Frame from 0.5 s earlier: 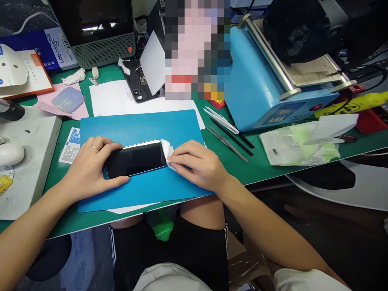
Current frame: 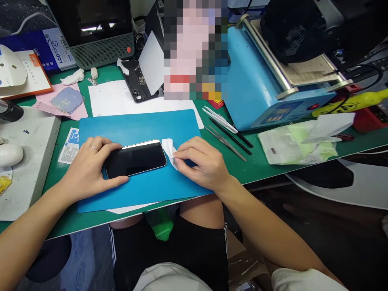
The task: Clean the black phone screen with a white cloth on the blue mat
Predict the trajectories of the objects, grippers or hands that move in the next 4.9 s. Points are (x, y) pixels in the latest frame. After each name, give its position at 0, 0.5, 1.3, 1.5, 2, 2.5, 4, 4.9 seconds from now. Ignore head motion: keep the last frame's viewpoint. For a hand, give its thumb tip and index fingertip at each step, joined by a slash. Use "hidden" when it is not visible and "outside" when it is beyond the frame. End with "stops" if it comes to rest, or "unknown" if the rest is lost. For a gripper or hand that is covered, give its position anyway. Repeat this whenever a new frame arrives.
white cleaning cloth: (169, 151) (166, 152) (128, 151) (123, 153) (108, 162) (109, 167) (150, 152) (155, 160)
left hand: (128, 176)/(121, 148) (129, 176)/(121, 149) (84, 145)/(105, 136) (75, 145)/(100, 138) (82, 142)/(103, 145) (84, 142)/(103, 147) (126, 181)/(124, 148) (127, 180)/(123, 147)
right hand: (175, 157)/(171, 164) (169, 164)/(162, 166) (122, 211)/(119, 164) (112, 208)/(115, 160) (90, 214)/(105, 165) (90, 226)/(103, 171) (136, 188)/(144, 148) (135, 191)/(146, 151)

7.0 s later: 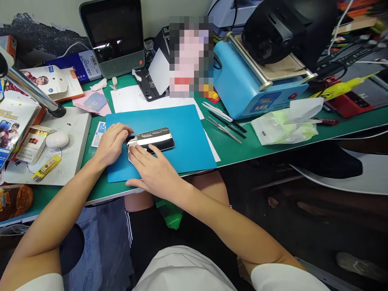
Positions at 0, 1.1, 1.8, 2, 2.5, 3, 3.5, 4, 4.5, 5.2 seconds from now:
white cleaning cloth: (133, 147) (179, 149) (171, 138) (168, 139) (171, 141) (165, 138) (160, 135) (160, 137) (160, 144) (137, 152)
left hand: (126, 130)/(133, 136) (145, 157)/(140, 134) (145, 156)/(140, 134) (145, 157)/(140, 134) (145, 157)/(140, 134) (144, 155)/(140, 134) (145, 155)/(139, 135) (144, 155)/(139, 135) (130, 135)/(137, 131) (111, 124)/(131, 127)
right hand: (124, 182)/(128, 153) (181, 146)/(173, 148) (175, 125)/(168, 124) (177, 135)/(170, 136) (160, 168)/(160, 143) (155, 160)/(158, 139) (151, 157)/(159, 141) (147, 160)/(158, 145) (146, 164)/(154, 145) (124, 185)/(131, 152)

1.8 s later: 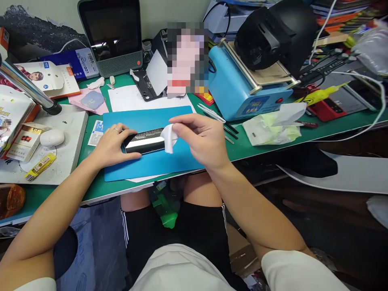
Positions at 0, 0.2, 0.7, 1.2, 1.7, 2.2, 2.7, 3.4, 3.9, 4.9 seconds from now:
white cleaning cloth: (169, 137) (166, 139) (168, 141) (162, 138) (158, 135) (158, 137) (158, 144) (135, 151) (131, 149) (126, 136)
left hand: (143, 156)/(137, 134) (142, 156)/(138, 134) (143, 157)/(137, 134) (142, 155)/(137, 134) (142, 154)/(137, 135) (142, 154)/(137, 135) (129, 133)/(135, 131) (111, 122)/(129, 126) (110, 122)/(130, 123) (110, 121)/(126, 119)
right hand: (173, 125)/(166, 124) (174, 135)/(167, 136) (158, 167)/(157, 143) (152, 159)/(156, 139) (149, 156)/(156, 141) (145, 159)/(155, 145) (144, 164)/(151, 144) (122, 184)/(128, 152) (115, 185)/(123, 148) (111, 171)/(123, 141)

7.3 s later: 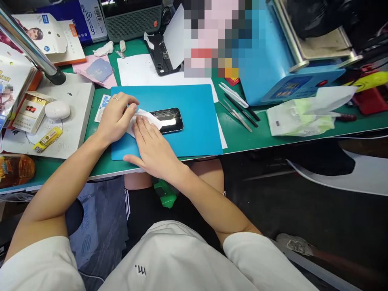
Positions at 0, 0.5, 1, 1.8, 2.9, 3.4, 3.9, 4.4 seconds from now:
white cleaning cloth: (143, 121) (171, 122) (172, 115) (179, 118) (177, 108) (178, 107) (175, 108) (177, 104)
left hand: (135, 105)/(139, 108) (141, 111)/(141, 113) (154, 138)/(151, 112) (156, 136)/(151, 110) (150, 129)/(140, 113) stops
right hand: (120, 154)/(133, 121) (150, 147)/(160, 120) (161, 136)/(164, 117) (180, 115)/(175, 122) (177, 107)/(177, 114) (179, 106)/(176, 113) (179, 107)/(176, 115) (181, 102)/(178, 110)

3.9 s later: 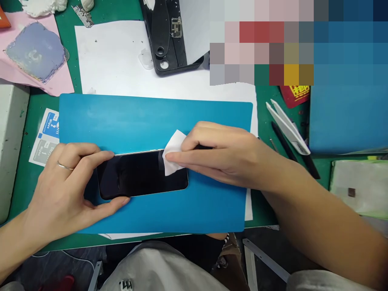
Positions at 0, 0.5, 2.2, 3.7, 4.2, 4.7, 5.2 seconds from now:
white cleaning cloth: (175, 154) (179, 146) (169, 173) (149, 172) (96, 175) (101, 177) (156, 198)
left hand: (124, 188)/(115, 157) (125, 189)/(114, 157) (124, 193)/(110, 157) (77, 185)/(104, 158) (67, 165)/(85, 158) (76, 161)/(92, 161) (121, 207)/(119, 153)
right hand: (182, 156)/(175, 164) (188, 147)/(179, 157) (181, 183)/(176, 183) (156, 183)/(148, 180) (98, 190)/(104, 179) (80, 211)/(90, 173) (136, 226)/(145, 188)

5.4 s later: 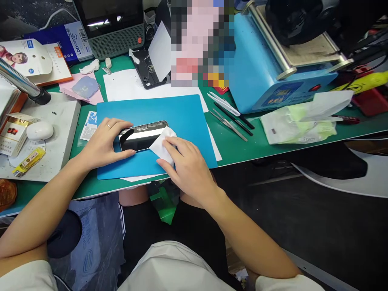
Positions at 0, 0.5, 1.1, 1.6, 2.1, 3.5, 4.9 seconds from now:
white cleaning cloth: (164, 145) (168, 143) (151, 128) (124, 140) (149, 142) (130, 144) (134, 149)
left hand: (136, 152)/(133, 128) (135, 152)/(133, 130) (106, 120)/(114, 111) (102, 119)/(114, 115) (117, 129)/(120, 121) (107, 120)/(118, 120) (114, 130)/(121, 129)
right hand: (158, 158)/(157, 144) (162, 155)/(164, 141) (129, 153)/(143, 126) (98, 181)/(114, 141) (130, 179)/(139, 143) (111, 191)/(121, 148) (115, 190)/(125, 151)

